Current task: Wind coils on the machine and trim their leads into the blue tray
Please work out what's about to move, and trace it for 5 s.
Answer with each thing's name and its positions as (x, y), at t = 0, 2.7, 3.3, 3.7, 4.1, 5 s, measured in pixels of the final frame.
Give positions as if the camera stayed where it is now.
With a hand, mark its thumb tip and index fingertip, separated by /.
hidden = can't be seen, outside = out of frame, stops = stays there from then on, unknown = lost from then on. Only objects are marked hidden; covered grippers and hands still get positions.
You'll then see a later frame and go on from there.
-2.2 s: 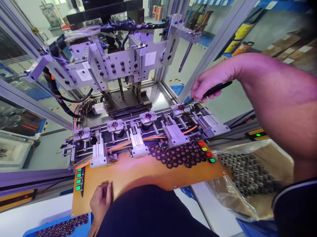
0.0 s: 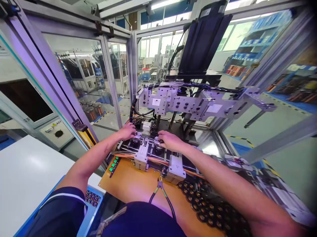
copper-wound stator ring: (136, 134) (133, 180) stops
copper-wound stator ring: (159, 139) (138, 184) stops
copper-wound stator ring: (194, 149) (194, 149) (196, 145) (199, 146) (172, 151) (141, 181)
copper-wound stator ring: (239, 161) (239, 161) (241, 158) (237, 160) (242, 159) (166, 175)
left hand: (135, 137)/(135, 134) (148, 168)/(147, 166) (198, 151)/(197, 148) (201, 152)/(201, 147) (174, 161)/(174, 161) (144, 190)/(142, 178)
right hand: (158, 144)/(158, 141) (227, 205)/(217, 196) (238, 164)/(241, 158) (233, 161)/(238, 159) (239, 156)/(242, 162) (190, 224)/(185, 216)

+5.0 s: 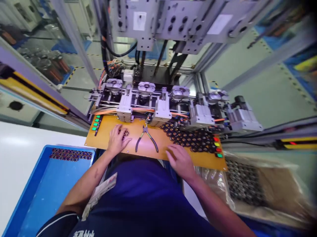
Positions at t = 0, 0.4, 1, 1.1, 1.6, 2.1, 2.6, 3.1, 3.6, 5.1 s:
copper-wound stator ring: (148, 121) (125, 132) stops
bare black stator core: hidden (181, 141) (142, 147) (138, 146) (130, 111) (112, 84) (113, 84) (112, 82) hidden (113, 80)
left hand: (130, 139)/(127, 130) (129, 138)/(123, 126) (149, 155)/(149, 140) (146, 155)/(145, 139) (116, 137)/(111, 128) (112, 134)/(109, 128) (114, 133)/(112, 129) (112, 133)/(112, 130) (116, 91)/(115, 83) (125, 134)/(122, 125)
right hand: (169, 151)/(165, 147) (179, 144)/(176, 143) (148, 154)/(144, 151) (146, 151)/(141, 150) (132, 112)/(129, 114) (113, 84)/(111, 87) (113, 84)/(114, 88) (123, 87)/(113, 86) (177, 127)/(174, 112) (147, 108)/(143, 110)

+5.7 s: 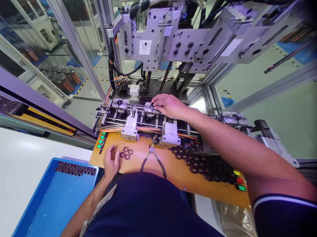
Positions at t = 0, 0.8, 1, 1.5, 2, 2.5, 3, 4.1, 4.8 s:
bare black stator core: hidden hidden hidden hidden (190, 173) (169, 171) (167, 163) (192, 108) (193, 108)
left hand: (118, 151)/(114, 145) (113, 151)/(111, 145) (127, 136)/(129, 128) (156, 117)/(156, 104) (170, 179)/(177, 167) (169, 177)/(174, 166) (166, 170)/(172, 159) (118, 151)/(113, 146) (125, 159)/(124, 153)
right hand: (154, 107)/(152, 109) (174, 126)/(161, 114) (171, 171)/(166, 163) (207, 184)/(202, 175) (194, 178)/(188, 175) (173, 177)/(170, 176) (169, 168)/(166, 167) (202, 113)/(190, 110) (187, 164)/(182, 158)

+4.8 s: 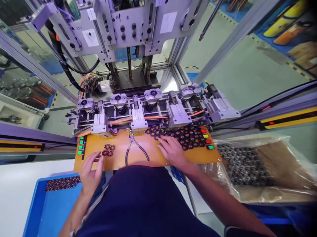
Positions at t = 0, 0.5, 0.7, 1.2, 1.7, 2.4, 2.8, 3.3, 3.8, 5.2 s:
copper-wound stator ring: (105, 153) (105, 153) (105, 153) (105, 153) (105, 153) (105, 153) (105, 153) (105, 153) (105, 153) (89, 174)
bare black stator core: (158, 137) (154, 148) (153, 152) (145, 154) (130, 161) (197, 80) (195, 81) (193, 84) (196, 82) hidden
left hand: (103, 159)/(102, 154) (144, 160)/(143, 151) (143, 163)/(142, 154) (139, 163)/(141, 157) (133, 166)/(132, 156) (100, 158)/(97, 155) (98, 160)/(94, 158) (100, 160)/(96, 158) (100, 161)/(96, 158) (91, 175)/(91, 169)
right hand: (161, 145)/(156, 141) (154, 149)/(150, 149) (153, 153)/(150, 150) (148, 156)/(144, 157) (136, 163)/(131, 164) (198, 83)/(195, 85) (198, 82)/(192, 86) (202, 87)/(189, 87) (225, 104)/(220, 96) unknown

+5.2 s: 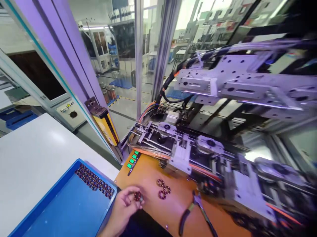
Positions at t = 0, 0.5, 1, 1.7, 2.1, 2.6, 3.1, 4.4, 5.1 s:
copper-wound stator ring: (138, 196) (149, 216) outside outside outside outside outside outside outside
left hand: (142, 201)/(139, 191) (155, 228)/(149, 212) outside outside outside outside outside outside outside

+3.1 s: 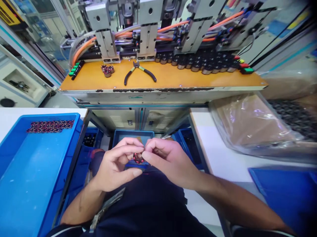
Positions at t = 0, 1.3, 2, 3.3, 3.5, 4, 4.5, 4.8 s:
copper-wound stator ring: (139, 157) (138, 166) (143, 170) (139, 176) (139, 177) (142, 170) (144, 160) (148, 173)
left hand: (142, 170)/(144, 150) (141, 178)/(142, 159) (145, 190)/(147, 161) (138, 199)/(146, 172) (138, 198)/(146, 173) (150, 187)/(147, 160) (145, 176)/(143, 158) (132, 187)/(133, 162)
right hand: (141, 151)/(148, 159) (146, 158)/(151, 164) (150, 164)/(156, 174) (151, 180)/(149, 179) (150, 179)/(148, 178) (152, 166)/(150, 171) (156, 160)/(153, 165) (159, 169)/(157, 172)

